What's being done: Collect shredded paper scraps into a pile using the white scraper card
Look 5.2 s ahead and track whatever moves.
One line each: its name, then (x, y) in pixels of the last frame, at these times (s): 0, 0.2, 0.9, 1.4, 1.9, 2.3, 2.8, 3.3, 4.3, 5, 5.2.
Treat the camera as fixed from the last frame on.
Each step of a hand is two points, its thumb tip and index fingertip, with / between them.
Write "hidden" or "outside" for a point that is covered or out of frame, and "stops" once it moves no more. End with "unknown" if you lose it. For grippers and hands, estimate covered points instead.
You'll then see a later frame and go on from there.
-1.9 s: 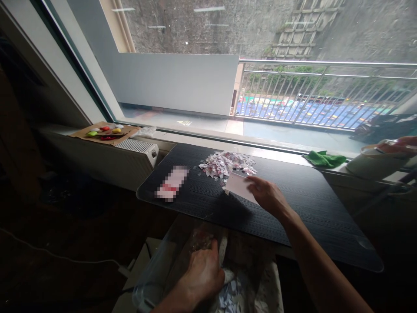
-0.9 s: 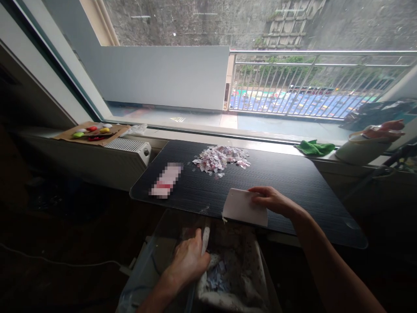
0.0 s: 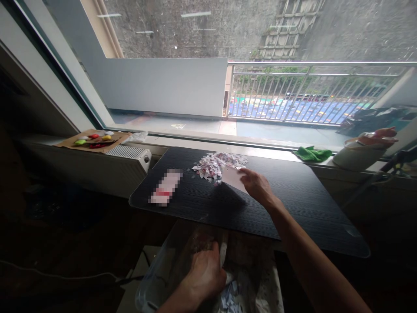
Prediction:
white scraper card: (235, 179) (239, 180) (232, 187) (235, 187) (236, 188) (237, 190) (245, 194) (248, 200) (247, 220) (240, 200) (230, 194)
fabric-lined basket: (249, 276) (249, 277) (249, 277) (249, 278) (248, 280) (246, 280) (246, 282) (245, 282) (232, 276) (255, 285) (253, 283)
left hand: (216, 272)/(216, 248) (217, 272)/(216, 247) (216, 271)/(217, 251) (217, 272)/(216, 249) (217, 272)/(215, 245) (216, 272)/(215, 245) (215, 271)/(214, 247) (215, 270)/(215, 248) (199, 259)/(201, 248) (223, 272)/(221, 245) (223, 274)/(221, 245)
right hand: (243, 177)/(237, 171) (248, 177)/(242, 171) (240, 183)/(234, 177) (242, 183)/(235, 178) (245, 185)/(238, 178) (247, 186)/(241, 179) (253, 189)/(246, 182) (258, 195)/(251, 188) (255, 211)/(245, 206) (251, 196)/(244, 190) (242, 192)/(236, 185)

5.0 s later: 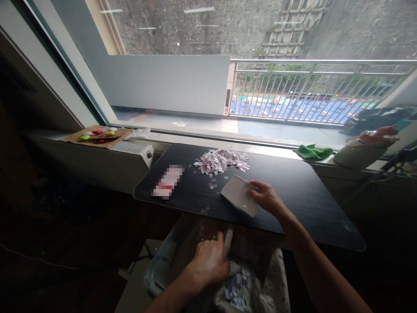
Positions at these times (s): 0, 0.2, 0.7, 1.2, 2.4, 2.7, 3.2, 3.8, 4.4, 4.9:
white scraper card: (240, 195) (231, 189) (226, 194) (221, 205) (240, 181) (229, 179) (227, 183) (214, 190) (211, 205) (215, 202)
fabric-lined basket: (253, 274) (251, 273) (252, 271) (253, 270) (248, 268) (248, 267) (248, 267) (246, 268) (243, 267) (241, 265)
left hand: (222, 262)/(221, 238) (222, 264)/(221, 238) (222, 265)/(222, 243) (223, 262)/(223, 242) (220, 261)/(218, 241) (220, 261)/(219, 240) (219, 261)/(219, 241) (217, 257)/(217, 241) (216, 250)/(215, 236) (213, 254)/(214, 238)
right hand: (250, 191)/(245, 185) (242, 187)/(237, 180) (235, 190)/(230, 184) (231, 198)/(224, 194) (249, 179)/(247, 173) (238, 177)/(235, 170) (237, 180)/(232, 175) (225, 186)/(219, 181) (221, 199)/(213, 195) (226, 195)/(219, 190)

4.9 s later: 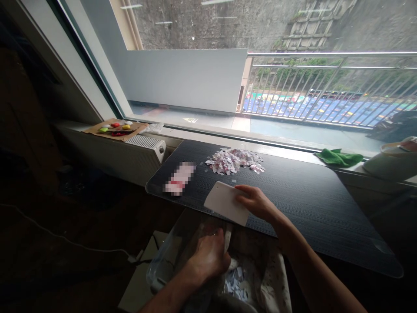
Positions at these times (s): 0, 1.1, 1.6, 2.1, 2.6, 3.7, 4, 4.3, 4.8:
white scraper card: (227, 203) (243, 177) (260, 188) (271, 193) (269, 195) (284, 203) (277, 206) (266, 211) (260, 214)
fabric-lined basket: (251, 273) (250, 271) (250, 276) (249, 278) (249, 280) (246, 275) (240, 266) stops
left hand: (222, 257)/(223, 240) (219, 261)/(219, 240) (219, 259)/(218, 237) (220, 260)/(219, 236) (219, 260)/(218, 237) (216, 253)/(216, 242) (210, 246)/(210, 239) stops
right hand: (239, 198)/(231, 191) (253, 175)/(245, 171) (274, 188)/(265, 180) (282, 192)/(273, 184) (282, 193)/(273, 185) (296, 202)/(289, 193) (290, 202)/(281, 194) (277, 207)/(268, 200) (271, 211)/(261, 202)

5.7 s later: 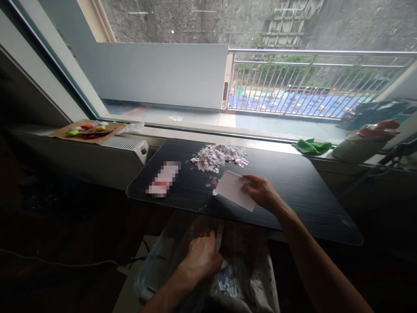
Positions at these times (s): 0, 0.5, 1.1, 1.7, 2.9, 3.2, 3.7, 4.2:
white scraper card: (235, 190) (243, 194) (251, 194) (252, 186) (239, 195) (237, 197) (249, 200) (251, 202)
fabric-lined basket: (243, 269) (244, 269) (243, 269) (243, 270) (242, 270) (242, 270) (230, 261) (232, 264)
left hand: (214, 255)/(214, 239) (214, 256)/(213, 240) (214, 256)/(214, 240) (214, 255)/(213, 239) (213, 255)/(212, 241) (213, 255)/(212, 242) (198, 247)/(200, 239) (199, 250)/(201, 242)
right hand: (248, 185)/(241, 178) (253, 188)/(245, 181) (263, 188)/(257, 181) (262, 185)/(255, 178) (252, 190)/(244, 183) (249, 191)/(241, 184) (260, 193)/(252, 185) (260, 195)/(251, 188)

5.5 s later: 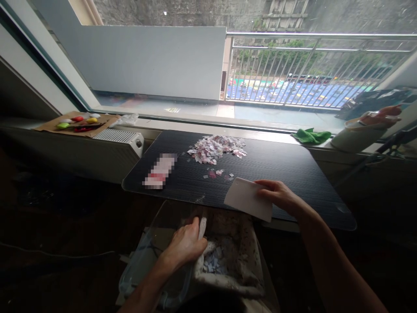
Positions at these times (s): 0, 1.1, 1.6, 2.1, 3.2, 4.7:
white scraper card: (249, 199) (233, 190) (231, 198) (227, 186) (227, 174) (231, 187)
fabric-lined basket: (229, 252) (247, 258) (251, 259) (251, 258) (240, 250) (242, 253)
left hand: (198, 240)/(200, 232) (218, 248)/(218, 231) (221, 249)/(219, 225) (220, 249)/(219, 225) (210, 245)/(211, 227) (212, 245)/(212, 231)
right hand: (259, 194)/(249, 187) (245, 185)/(239, 178) (242, 193)/(234, 187) (238, 182)/(233, 174) (238, 171)/(234, 163) (242, 182)/(237, 174)

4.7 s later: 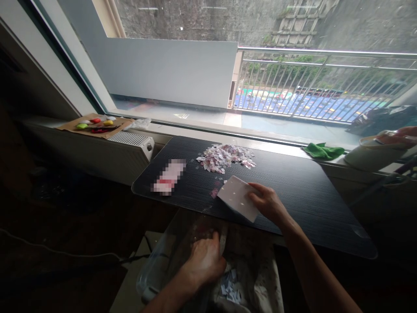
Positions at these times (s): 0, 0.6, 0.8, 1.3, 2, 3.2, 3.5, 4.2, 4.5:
white scraper card: (239, 198) (231, 201) (226, 204) (219, 200) (246, 192) (264, 192) (259, 194) (249, 189) (234, 193)
fabric-lined basket: (249, 271) (249, 271) (250, 271) (249, 270) (247, 270) (247, 270) (244, 264) stops
left hand: (217, 259)/(217, 244) (219, 259)/(218, 241) (219, 259)/(217, 239) (219, 258)/(218, 240) (217, 258)/(217, 242) (217, 258)/(216, 244) (215, 255)/(215, 247) (216, 251)/(214, 254) (216, 252)/(214, 251)
right hand: (251, 194)/(245, 186) (243, 196)/(237, 188) (239, 198)/(233, 191) (231, 196)/(225, 187) (258, 188)/(253, 179) (277, 191)/(274, 182) (271, 192)/(267, 183) (260, 187)/(260, 181) (248, 187)/(244, 181)

